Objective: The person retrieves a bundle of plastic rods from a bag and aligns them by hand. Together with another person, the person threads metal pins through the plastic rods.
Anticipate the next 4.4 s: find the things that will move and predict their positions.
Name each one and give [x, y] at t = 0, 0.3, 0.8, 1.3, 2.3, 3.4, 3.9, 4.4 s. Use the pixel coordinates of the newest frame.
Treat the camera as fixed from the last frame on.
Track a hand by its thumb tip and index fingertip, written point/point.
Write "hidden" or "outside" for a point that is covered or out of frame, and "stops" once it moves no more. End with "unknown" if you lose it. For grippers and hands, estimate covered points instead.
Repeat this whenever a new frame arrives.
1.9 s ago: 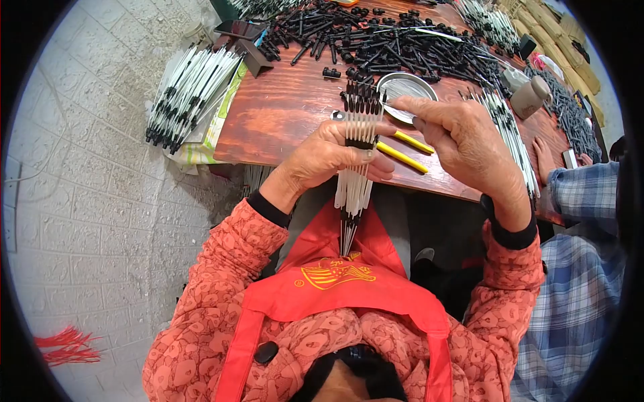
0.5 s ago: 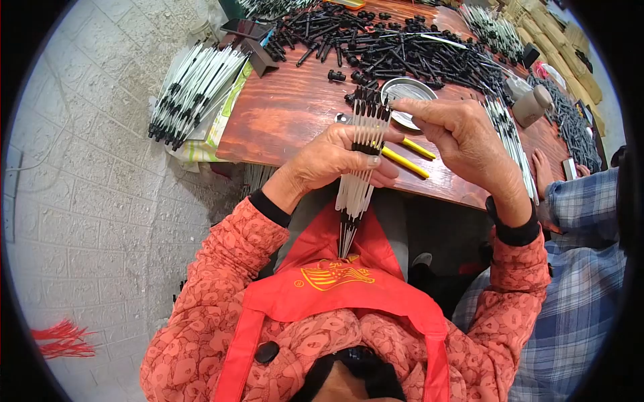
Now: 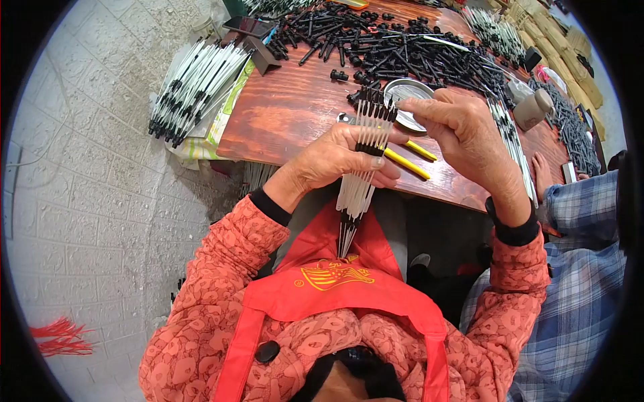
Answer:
bundle of black and white plastic rods: [362, 167] [363, 168] [363, 169] [363, 169] [358, 169] [352, 170] [347, 178] [355, 230]
thin metal pin: [388, 105] [388, 105] [385, 104] [380, 102] [372, 100] hidden hidden hidden
left hand: [385, 162]/[403, 140] [388, 161]/[403, 139] [388, 162]/[404, 138] [383, 164]/[402, 145] [381, 159]/[393, 153] [348, 194]/[357, 196] [345, 190]/[356, 192] [298, 210]/[309, 207]
right hand: [422, 122]/[409, 110] [428, 118]/[415, 109] [427, 118]/[416, 109] [433, 115]/[417, 106] [417, 140]/[418, 126] [343, 141]/[342, 136] [335, 161]/[335, 158] [332, 242]/[336, 223]

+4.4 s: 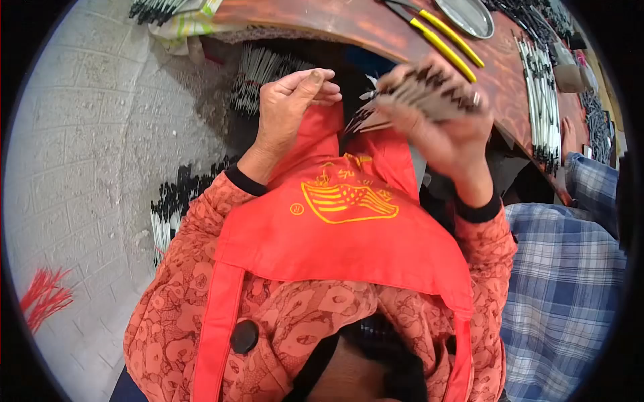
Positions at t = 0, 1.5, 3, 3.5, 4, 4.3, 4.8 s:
bundle of black and white plastic rods: [418, 96] [365, 206] [365, 205] [364, 199] [366, 206] stops
left hand: [320, 74]/[331, 76] [340, 144]/[334, 152] [347, 141]/[350, 138] [370, 120]/[366, 110] [342, 137]/[343, 137] [361, 131]/[354, 145] [352, 145]/[354, 148]
right hand: [382, 106]/[389, 82] [351, 221]/[349, 195] [366, 221]/[352, 194] [370, 221]/[356, 192] stops

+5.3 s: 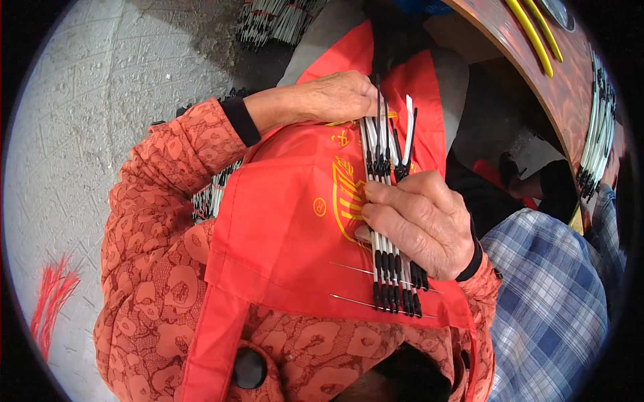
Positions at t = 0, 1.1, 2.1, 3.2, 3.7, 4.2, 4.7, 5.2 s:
bundle of black and white plastic rods: [387, 199] [388, 195] [390, 186] [390, 179] [391, 176] [390, 175] [387, 178] [386, 179]
left hand: [381, 111]/[375, 118] [383, 113]/[371, 118] [372, 62]/[388, 74] [390, 70]/[399, 75] [386, 77]/[391, 80] [395, 76]/[404, 80] [403, 106]/[406, 92] [386, 128]/[392, 113]
right hand: [388, 233]/[380, 203] [391, 229]/[380, 198] [371, 222]/[375, 202] [371, 219]/[377, 201] [389, 222]/[384, 194] [389, 224]/[382, 195] [389, 228]/[379, 197] [388, 230]/[378, 198]

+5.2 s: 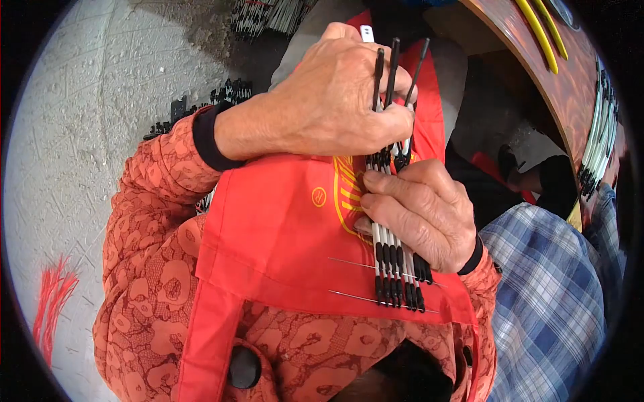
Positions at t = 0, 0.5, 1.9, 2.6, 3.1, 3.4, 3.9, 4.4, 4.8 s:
bundle of black and white plastic rods: [387, 175] [387, 172] [372, 196] [374, 196] [371, 199] [371, 198] [373, 198] [380, 200] [387, 201]
thin metal pin: [383, 301] [386, 301] [365, 309] [365, 308] [369, 312] [373, 311] [368, 308] [364, 305] [366, 302]
left hand: [388, 121]/[394, 106] [424, 91]/[432, 105] [428, 117]/[423, 131] [412, 112]/[418, 128] [409, 118]/[411, 136] [418, 120]/[412, 142] [400, 105]/[411, 126] [395, 100]/[411, 116] [404, 106]/[424, 110]
right hand: [390, 226]/[380, 195] [390, 224]/[381, 192] [395, 112]/[395, 114] [393, 118]/[395, 122] [385, 118]/[401, 131] [386, 117]/[393, 122] [399, 100]/[405, 103] [425, 87]/[426, 80] [434, 95]/[442, 85]

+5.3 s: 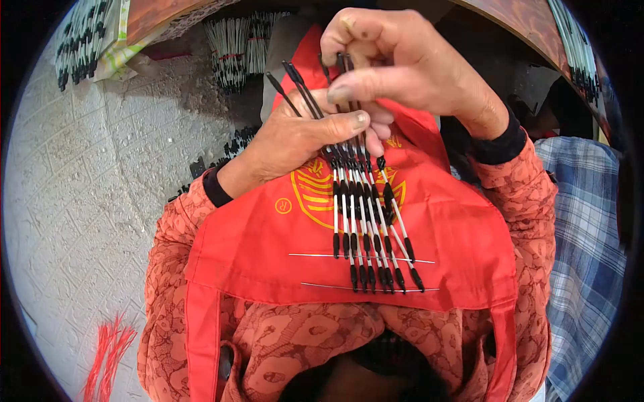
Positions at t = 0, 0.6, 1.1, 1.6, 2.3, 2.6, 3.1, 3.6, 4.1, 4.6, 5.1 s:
bundle of black and white plastic rods: [359, 185] [359, 188] [357, 193] [363, 195] [367, 188] [367, 192] [365, 189] [362, 189] [344, 181] stops
left hand: [366, 110]/[381, 120] [364, 113]/[377, 124] [362, 114]/[381, 109] [396, 145]/[415, 147] [392, 133]/[410, 128] [386, 121]/[406, 118] [383, 134]/[407, 131] [391, 119]/[408, 132] [368, 115]/[384, 124] [365, 119]/[382, 122] [364, 115]/[383, 116]
right hand: [342, 82]/[346, 64] [367, 108]/[378, 115] [378, 73]/[374, 66] [385, 90]/[367, 55] [372, 87]/[354, 57] [375, 80]/[355, 29] [365, 80]/[341, 47] [389, 25]/[360, 1] unknown

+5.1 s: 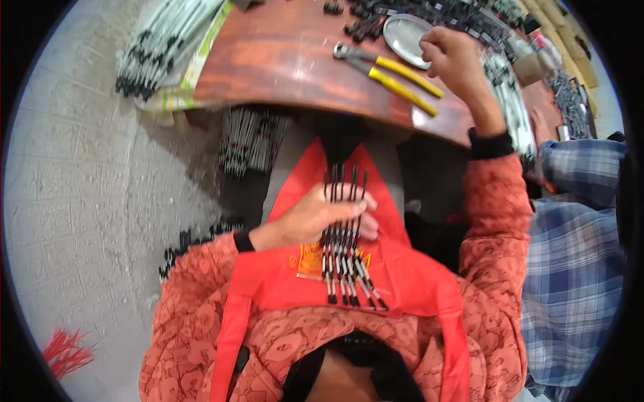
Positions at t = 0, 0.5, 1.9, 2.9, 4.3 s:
thin metal pin: hidden [381, 174] [369, 174] [358, 169] [351, 167]
left hand: [361, 204]/[371, 206] [366, 205]/[377, 203] [367, 208]/[380, 198] [361, 191]/[381, 194] [361, 195]/[381, 203]
right hand: [425, 46]/[423, 44] [413, 191]/[394, 176] [408, 186]/[384, 171] [392, 183]/[366, 166] [393, 176]/[358, 160]

